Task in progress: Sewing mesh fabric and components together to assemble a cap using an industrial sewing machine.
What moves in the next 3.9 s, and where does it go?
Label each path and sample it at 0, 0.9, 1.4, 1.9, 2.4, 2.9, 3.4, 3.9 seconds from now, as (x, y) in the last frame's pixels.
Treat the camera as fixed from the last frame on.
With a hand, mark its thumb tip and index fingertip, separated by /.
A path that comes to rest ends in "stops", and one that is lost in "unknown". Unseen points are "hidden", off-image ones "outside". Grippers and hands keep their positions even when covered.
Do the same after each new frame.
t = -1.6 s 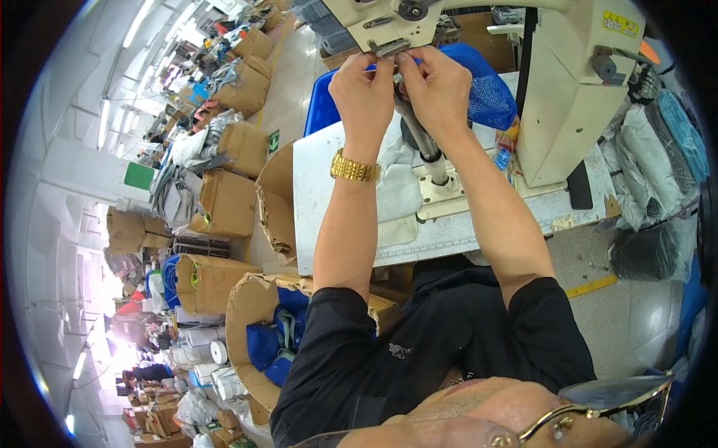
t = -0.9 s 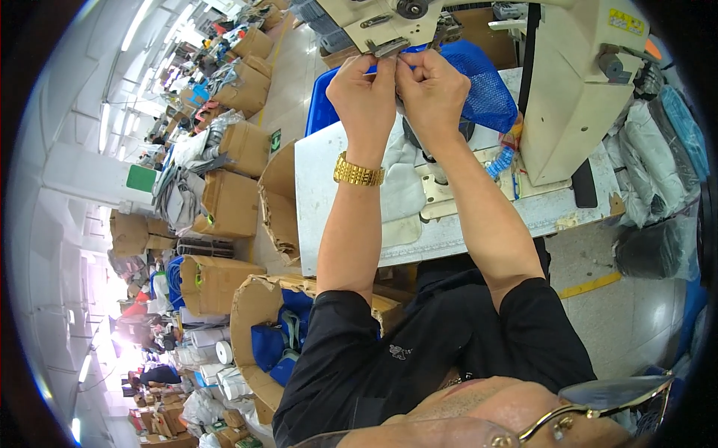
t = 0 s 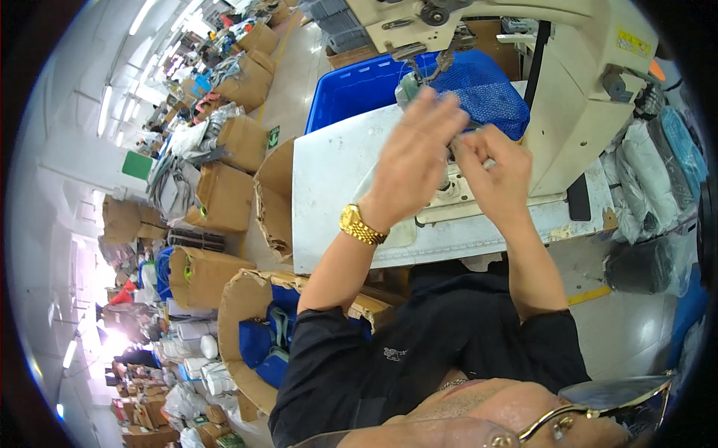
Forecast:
thin sewing thread: (453, 137) (503, 218) (465, 216) (453, 201) (443, 193) (449, 206) (453, 177) (422, 79)
left hand: (430, 140)/(451, 111) (476, 221)/(474, 215) (451, 215)/(447, 210) (445, 218)/(441, 214) (438, 205)/(433, 197) (442, 210)/(442, 201) (448, 185)/(445, 174) (395, 83)/(396, 78)
right hand: (463, 142)/(470, 149) (526, 222)/(527, 223) (483, 225)/(476, 224) (467, 87)/(457, 66) (468, 166)/(454, 137) (454, 214)/(446, 209) (459, 182)/(455, 179) (445, 84)/(450, 83)

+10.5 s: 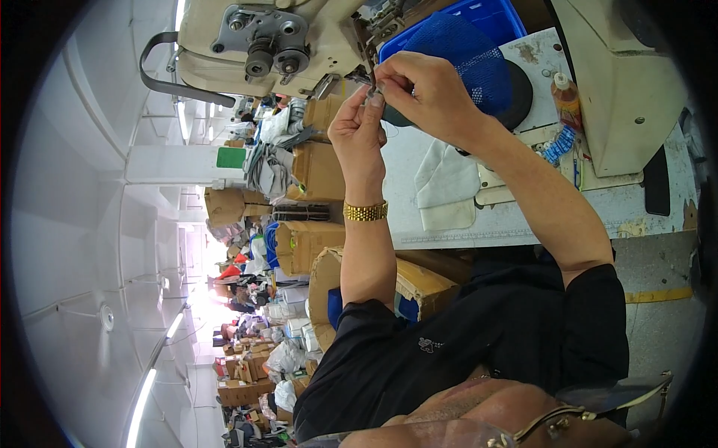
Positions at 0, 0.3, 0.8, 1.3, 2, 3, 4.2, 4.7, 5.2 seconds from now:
thin sewing thread: (376, 83) (376, 82) (374, 86) (375, 85) (376, 86) (377, 86) (425, 208) (440, 217) (417, 71)
left hand: (377, 98)/(373, 87) (377, 99)/(372, 87) (366, 95)/(365, 90) (368, 93)/(365, 90) (370, 97)/(365, 95) (366, 97)/(361, 91) (367, 156)/(381, 151) (403, 139)/(399, 132) (383, 98)/(379, 88)
right hand: (382, 86)/(386, 78) (381, 86)/(388, 79) (382, 85)/(391, 82) (382, 88)/(392, 84) (381, 87)/(389, 84) (383, 88)/(392, 83) (432, 254)/(427, 241) (429, 270)/(420, 247) (432, 76)/(432, 73)

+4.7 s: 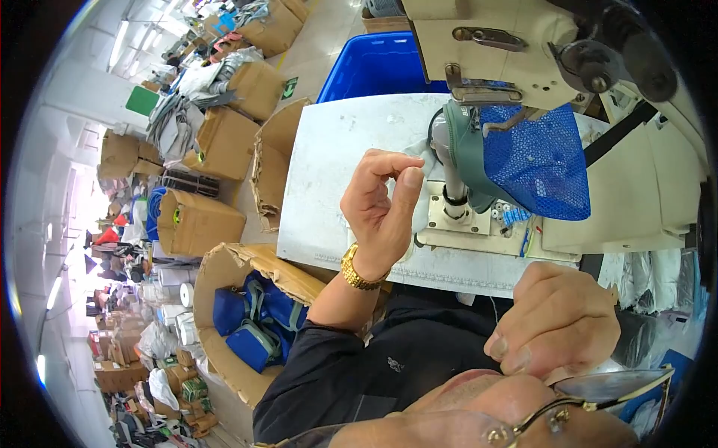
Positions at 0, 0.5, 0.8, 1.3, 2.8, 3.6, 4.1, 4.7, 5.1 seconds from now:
thin sewing thread: (495, 314) (502, 120) (461, 102) (412, 91) (406, 89) (402, 92) (403, 92) (403, 94) (408, 96)
left hand: (417, 172)/(415, 161) (414, 110)/(415, 96) (412, 97)/(413, 80) (383, 101)/(387, 81) (379, 108)/(383, 87) stops
right hand: (511, 384)/(509, 364) (515, 137)/(514, 132) (477, 108)/(475, 105) (440, 100)/(443, 102) (422, 97)/(429, 99) (415, 105)/(424, 102) (415, 105)/(425, 103) (414, 106)/(424, 104) (429, 103)/(434, 104)

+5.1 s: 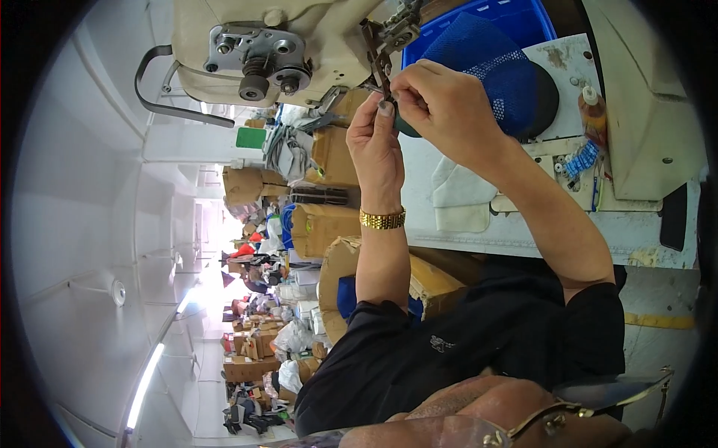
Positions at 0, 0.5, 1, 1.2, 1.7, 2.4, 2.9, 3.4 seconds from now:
thin sewing thread: (390, 92) (389, 89) (384, 96) (383, 96) (382, 97) (388, 106) (391, 106) (393, 99)
left hand: (382, 107)/(379, 90) (382, 108)/(380, 91) (378, 114)/(373, 96) (378, 113)/(376, 97) (378, 114)/(374, 99) (386, 118)/(379, 109) (385, 114)/(384, 108) (383, 114)/(379, 104)

